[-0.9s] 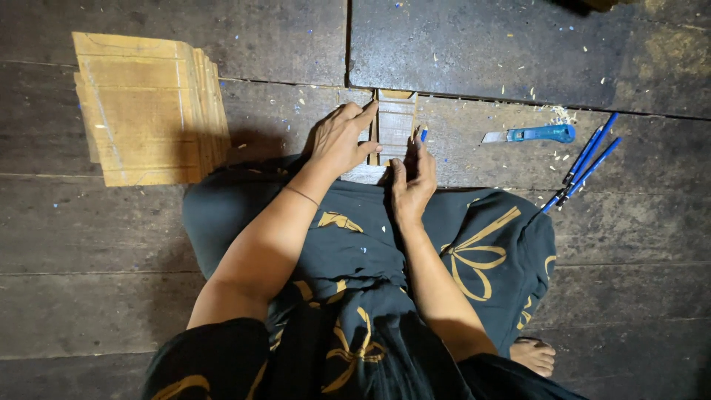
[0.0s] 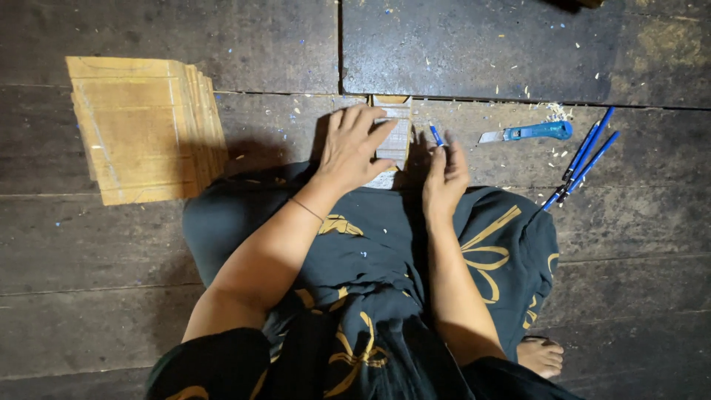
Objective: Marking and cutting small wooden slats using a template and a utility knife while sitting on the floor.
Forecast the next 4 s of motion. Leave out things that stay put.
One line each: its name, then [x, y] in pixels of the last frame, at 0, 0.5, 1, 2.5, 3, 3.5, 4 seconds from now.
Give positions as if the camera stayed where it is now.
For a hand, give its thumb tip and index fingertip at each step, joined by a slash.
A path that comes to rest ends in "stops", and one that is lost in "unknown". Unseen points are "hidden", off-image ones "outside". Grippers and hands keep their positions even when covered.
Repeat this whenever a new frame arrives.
short blue pencil: [437, 137] [422, 117] [419, 117] [402, 173] [373, 130] hidden hidden
left hand: [390, 162]/[392, 123] [389, 163]/[391, 126] [390, 162]/[394, 127] [388, 140]/[391, 128] [391, 121]/[435, 24] [390, 115]/[437, 22] [393, 122]/[437, 20]
right hand: [437, 148]/[446, 132] [428, 125]/[429, 114] [424, 126]/[416, 116] [411, 195]/[408, 179] [382, 163]/[378, 132] [364, 137]/[362, 137] [377, 201]/[377, 176]

